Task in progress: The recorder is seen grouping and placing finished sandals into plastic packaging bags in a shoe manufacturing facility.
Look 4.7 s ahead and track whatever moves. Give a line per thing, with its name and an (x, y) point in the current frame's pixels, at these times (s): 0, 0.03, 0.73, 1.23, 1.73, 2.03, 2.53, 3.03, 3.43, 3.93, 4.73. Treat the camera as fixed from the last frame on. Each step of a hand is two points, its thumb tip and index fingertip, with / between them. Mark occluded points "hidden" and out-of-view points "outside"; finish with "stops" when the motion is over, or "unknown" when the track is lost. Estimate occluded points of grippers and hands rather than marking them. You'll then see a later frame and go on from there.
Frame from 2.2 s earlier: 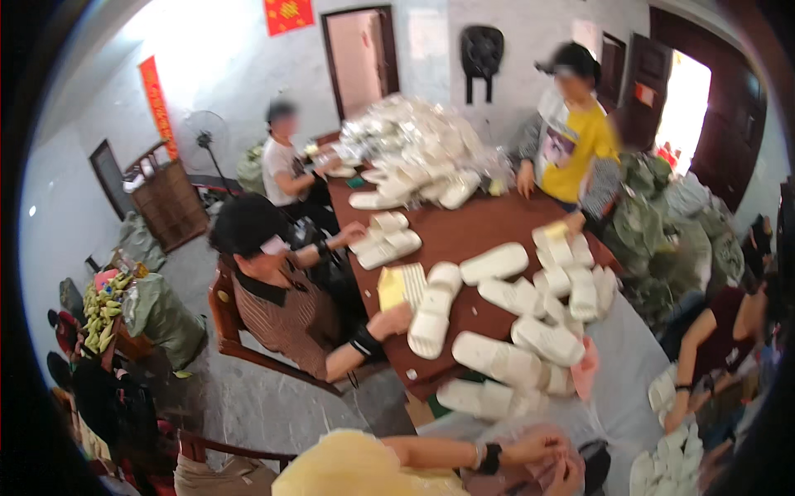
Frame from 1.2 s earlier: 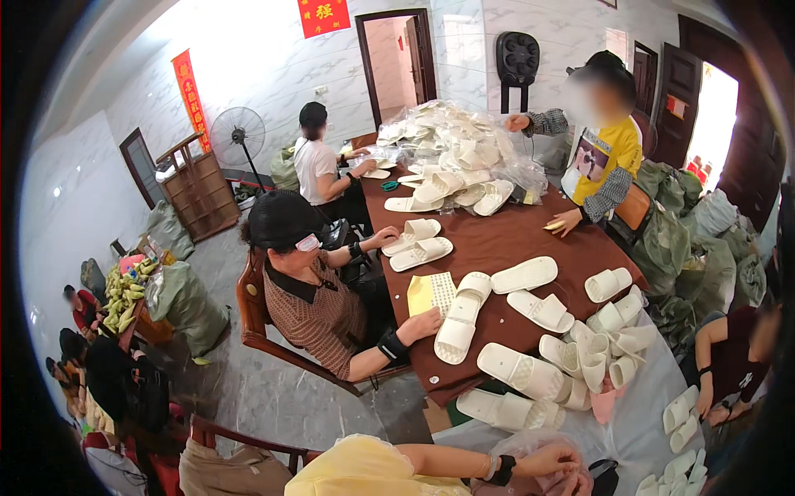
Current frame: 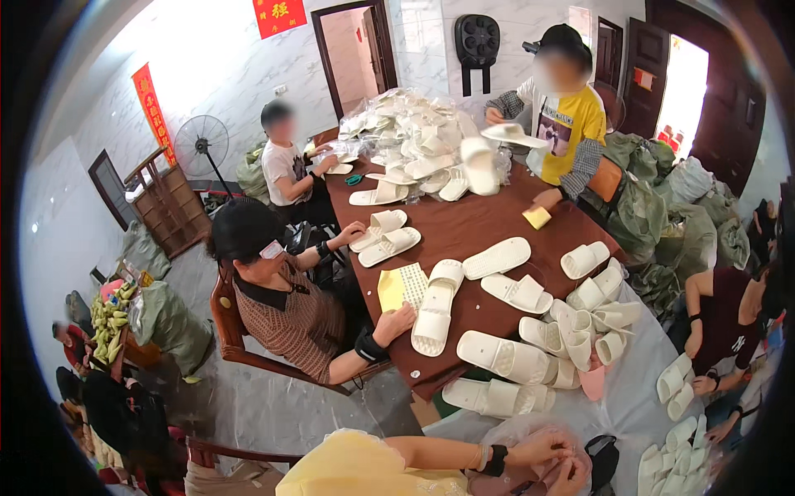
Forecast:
right hand: (572, 461)/(575, 460) (572, 460)/(575, 459) (563, 461)/(563, 460) (559, 464)/(560, 462) (558, 461)/(556, 461) (571, 461)/(574, 459) (570, 464)/(572, 462) (572, 462)/(575, 461) (568, 464)/(567, 465) (558, 462)/(558, 461) (555, 463)/(556, 460)

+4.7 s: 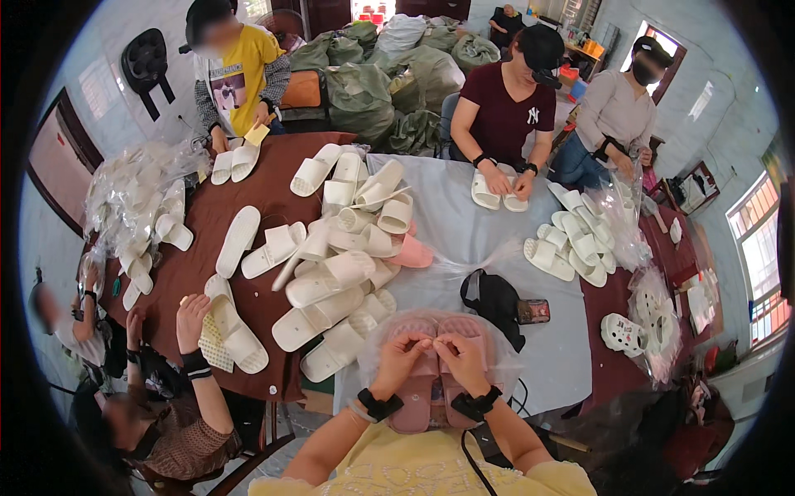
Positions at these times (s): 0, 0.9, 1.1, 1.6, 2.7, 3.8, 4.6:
pair of pink sandals: (435, 376) (435, 376) (435, 376) (435, 376) (435, 376) (474, 342) hidden
left hand: (427, 342)/(430, 340) (434, 343)/(435, 340) (433, 341)/(435, 337) (427, 339)/(430, 338) (406, 339)/(406, 331) (367, 390)/(366, 374) (340, 379)/(335, 371)
right hand: (437, 346)/(437, 343) (442, 345)/(442, 341) (441, 344)/(441, 341) (440, 343)/(438, 340) (440, 342)/(441, 330) (497, 355)/(505, 348) (458, 240)/(451, 227)

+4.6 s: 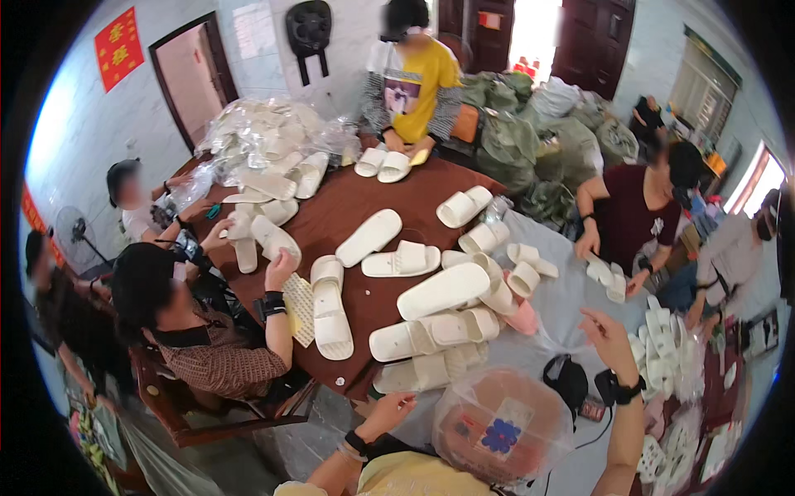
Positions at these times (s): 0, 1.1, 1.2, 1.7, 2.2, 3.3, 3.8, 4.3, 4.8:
white slide sandal: (443, 290) (456, 290) (453, 278) (458, 327) (461, 362) (494, 406) (464, 394) (463, 397) (476, 412)
white slide sandal: (451, 329) (475, 326) (479, 320) (513, 354) (531, 416) (504, 454) (496, 422) (533, 426) (514, 437)
left hand: (415, 401)/(413, 392) (459, 310)/(440, 273) (456, 298)/(436, 269) (440, 330)/(461, 334) (425, 371)/(473, 377) (476, 425)/(493, 425) (445, 420)/(442, 395) (437, 405)/(456, 413) (422, 453)/(414, 452)
right hand: (586, 328)/(583, 314) (500, 331)/(503, 323) (506, 336)/(502, 323) (547, 355)/(555, 304) (561, 422)/(581, 369) (509, 407)/(530, 368) (506, 434)/(533, 391) (542, 438)/(567, 396) (527, 446)/(550, 411)

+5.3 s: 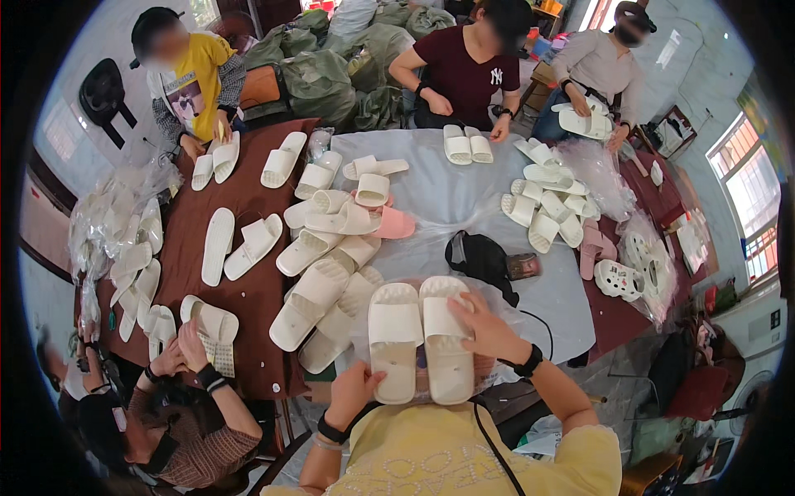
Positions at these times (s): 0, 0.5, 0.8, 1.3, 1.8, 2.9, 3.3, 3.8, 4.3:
thin clear plastic tie: hidden hidden hidden hidden hidden (441, 197) (495, 153) (514, 356) (507, 371)
left hand: (383, 374)/(366, 377) (351, 383)/(354, 379) outside outside outside/(457, 490) (397, 418)/(407, 410) (403, 397)/(412, 394) (385, 391)/(396, 385) (416, 418)/(416, 409)
right hand: (464, 339)/(457, 299) (484, 243)/(486, 241) (460, 235)/(461, 234) (437, 247)/(434, 242) (431, 244)/(432, 242) (444, 201)/(442, 202) (510, 147)/(505, 148) (525, 355)/(520, 358) (514, 368)/(504, 375)

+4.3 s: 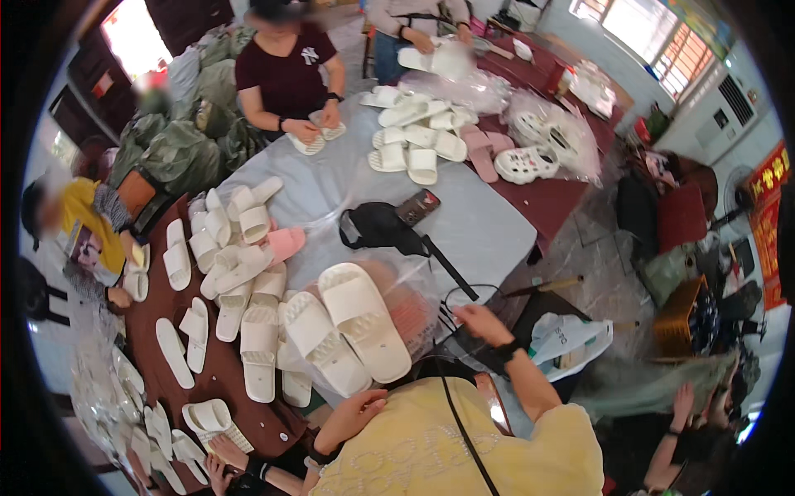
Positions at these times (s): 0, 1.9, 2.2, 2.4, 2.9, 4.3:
thin clear plastic tie: (452, 312) hidden hidden hidden (353, 296) hidden
right hand: (455, 306)/(453, 317) (451, 200)/(444, 203) (410, 171)/(403, 190) (365, 233)/(363, 240) (358, 282)/(360, 297) (391, 313)/(357, 291)

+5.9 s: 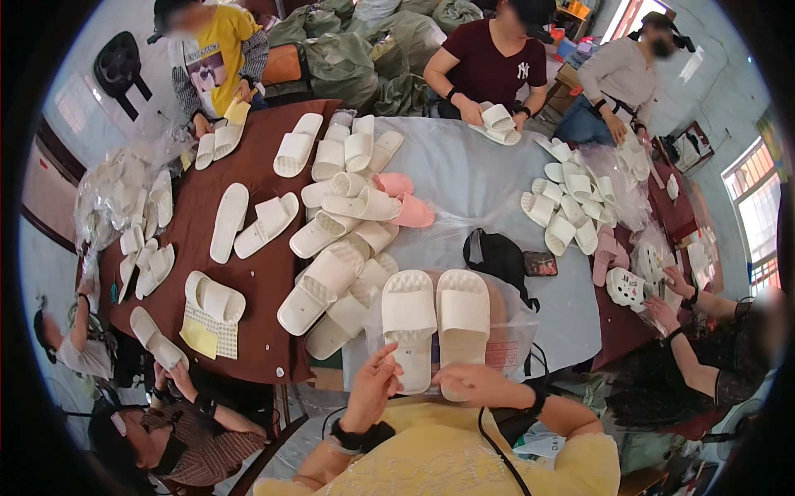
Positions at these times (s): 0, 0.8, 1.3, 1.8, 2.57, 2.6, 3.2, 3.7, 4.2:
thin clear plastic tie: (422, 378) (409, 303) (413, 305) (409, 275) (435, 379) (443, 374) (464, 335) (463, 308) (459, 309)
left hand: (391, 361)/(403, 357) (420, 326)/(424, 334) (424, 361)/(426, 359) (421, 292)/(415, 287) (394, 280)/(402, 284) (389, 280)/(398, 283) (450, 350)/(455, 337) (445, 355)/(442, 353) (440, 368)/(438, 365)
right hand: (448, 376)/(443, 380) (417, 298)/(411, 295) (417, 284)/(416, 278) (418, 279)/(414, 272) (442, 380)/(444, 379) (450, 378)/(451, 376) (468, 342)/(459, 354) (482, 288)/(481, 285) (474, 291)/(472, 291)

